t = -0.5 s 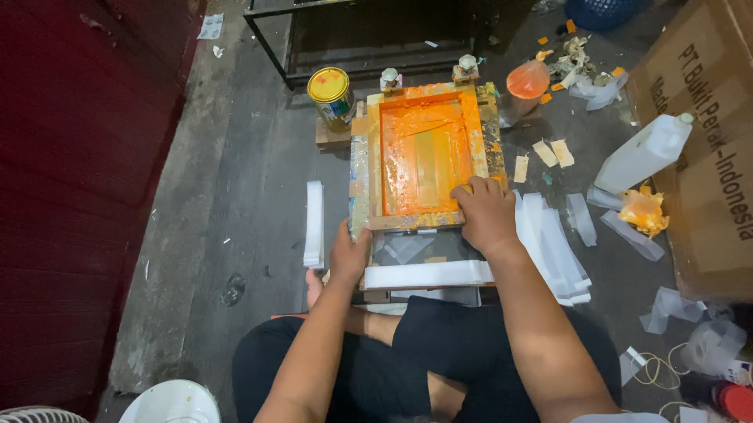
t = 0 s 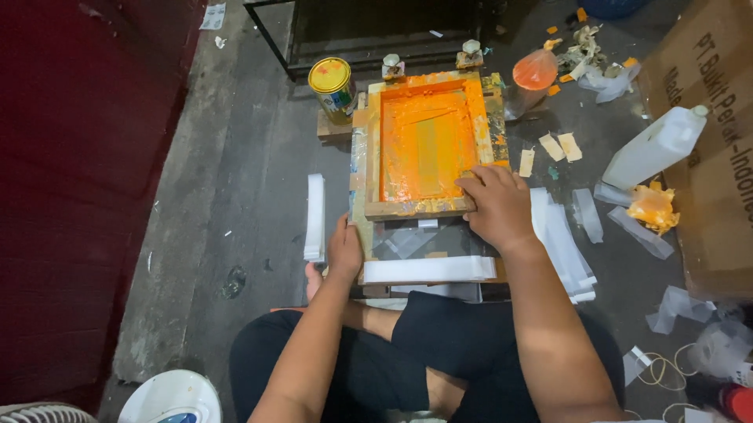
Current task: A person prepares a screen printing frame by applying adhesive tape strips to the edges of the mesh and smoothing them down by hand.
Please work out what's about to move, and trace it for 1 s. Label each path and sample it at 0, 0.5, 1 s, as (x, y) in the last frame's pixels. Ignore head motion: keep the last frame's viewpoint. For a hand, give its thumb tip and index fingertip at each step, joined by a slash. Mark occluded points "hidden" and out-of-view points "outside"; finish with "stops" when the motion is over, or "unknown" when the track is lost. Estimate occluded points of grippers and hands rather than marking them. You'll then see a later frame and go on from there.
wooden screen printing frame with orange ink: (424, 146) (424, 127) (429, 117)
wooden squeegee: (480, 177) (488, 145) (493, 128)
left hand: (350, 223)/(352, 213) (416, 238)/(414, 225) (422, 241)/(427, 221)
right hand: (467, 216)/(458, 185) (468, 185)/(473, 157) (468, 163)/(482, 132)

